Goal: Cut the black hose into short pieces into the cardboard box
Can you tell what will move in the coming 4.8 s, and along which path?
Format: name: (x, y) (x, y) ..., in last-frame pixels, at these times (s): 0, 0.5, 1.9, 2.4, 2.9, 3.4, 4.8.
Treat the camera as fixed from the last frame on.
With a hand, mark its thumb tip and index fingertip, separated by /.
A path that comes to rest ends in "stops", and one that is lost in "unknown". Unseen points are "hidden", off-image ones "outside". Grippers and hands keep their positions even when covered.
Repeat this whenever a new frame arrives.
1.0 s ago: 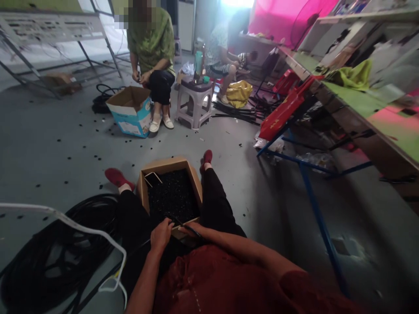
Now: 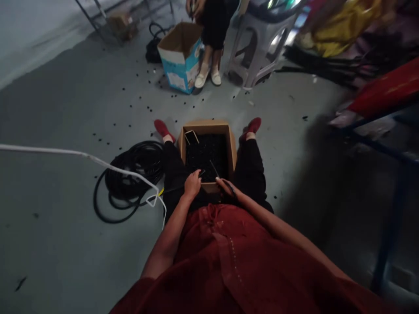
right hand: (216, 178)/(215, 186) (214, 186)/(216, 191) (206, 187)/(211, 188) (209, 186)/(213, 189) (210, 185)/(216, 188) (208, 176)/(214, 174) (210, 188)/(213, 187)

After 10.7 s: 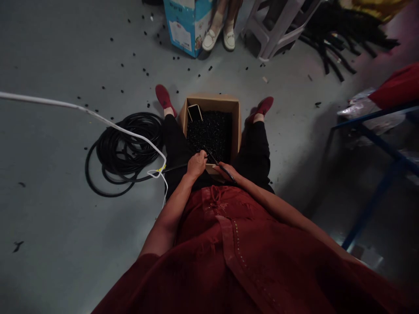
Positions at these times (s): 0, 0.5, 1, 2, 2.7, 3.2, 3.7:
black scissors: (218, 163) (221, 162) (226, 160) (232, 157) (223, 162) (223, 162) hidden
left hand: (205, 160)/(205, 156) (206, 160)/(207, 158) (215, 166)/(216, 165) (212, 161)/(212, 157) (209, 156)/(209, 150) (209, 158)/(209, 152) (208, 159)/(208, 154)
right hand: (213, 167)/(216, 171) (214, 165)/(219, 168) (217, 163)/(221, 159) (224, 157)/(227, 157) (217, 167)/(219, 167) (219, 165)/(221, 169) unknown

